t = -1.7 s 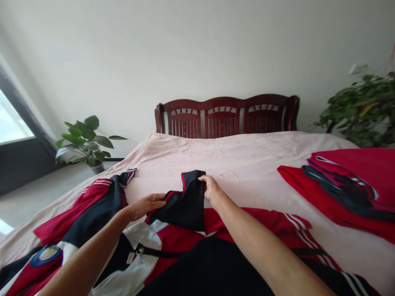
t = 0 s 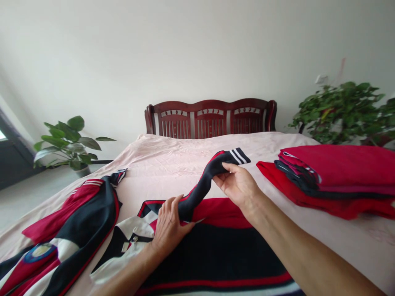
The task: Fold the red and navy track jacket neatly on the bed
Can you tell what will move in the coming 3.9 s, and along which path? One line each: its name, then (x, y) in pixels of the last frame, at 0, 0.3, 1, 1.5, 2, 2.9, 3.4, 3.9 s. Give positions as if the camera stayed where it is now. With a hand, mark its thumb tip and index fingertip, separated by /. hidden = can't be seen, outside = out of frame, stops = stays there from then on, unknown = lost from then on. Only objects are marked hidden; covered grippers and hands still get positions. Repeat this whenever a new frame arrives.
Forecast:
left hand: (189, 220)/(182, 195) (188, 207)/(184, 188) (182, 189)/(189, 200) (177, 200)/(170, 212) (162, 207)/(155, 207) (175, 214)/(176, 212) (191, 234)/(197, 233) (197, 214)/(195, 205)
right hand: (222, 165)/(223, 157) (219, 160)/(222, 156) (223, 158)/(219, 151) (250, 196)/(250, 190) (258, 205)/(260, 200) (234, 198)/(228, 194) (255, 192)/(253, 183) (237, 202)/(235, 188)

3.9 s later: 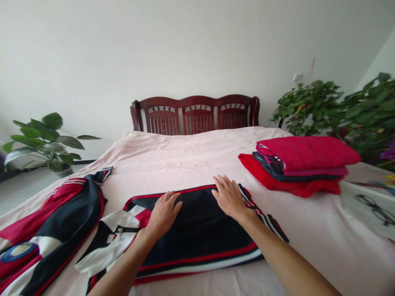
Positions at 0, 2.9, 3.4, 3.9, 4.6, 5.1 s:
red and navy track jacket: (188, 230) (181, 231) (187, 233) (168, 234) (162, 239) (168, 236)
left hand: (180, 203)/(179, 195) (252, 208)/(236, 193) (246, 208)/(236, 194) unknown
right hand: (216, 190)/(215, 178) (251, 195)/(249, 194) (254, 200)/(244, 197) (193, 203)/(192, 187) (187, 195)/(179, 187) (200, 188)/(200, 183)

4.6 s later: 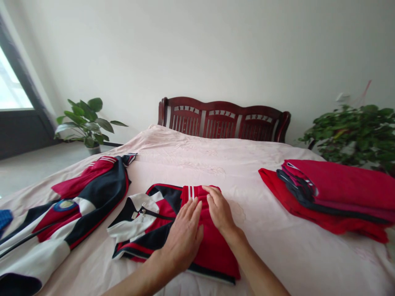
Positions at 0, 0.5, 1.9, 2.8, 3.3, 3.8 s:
red and navy track jacket: (179, 230) (181, 230) (192, 219) (183, 230) (180, 231) (184, 228)
left hand: (197, 225)/(201, 204) (197, 240)/(197, 214) (180, 196)/(194, 199) (181, 206)/(180, 193) (177, 215)/(176, 201) (166, 229)/(168, 212)
right hand: (207, 195)/(200, 186) (217, 193)/(217, 187) (203, 200)/(202, 187) (189, 199)/(192, 188) (190, 228)/(192, 207) unknown

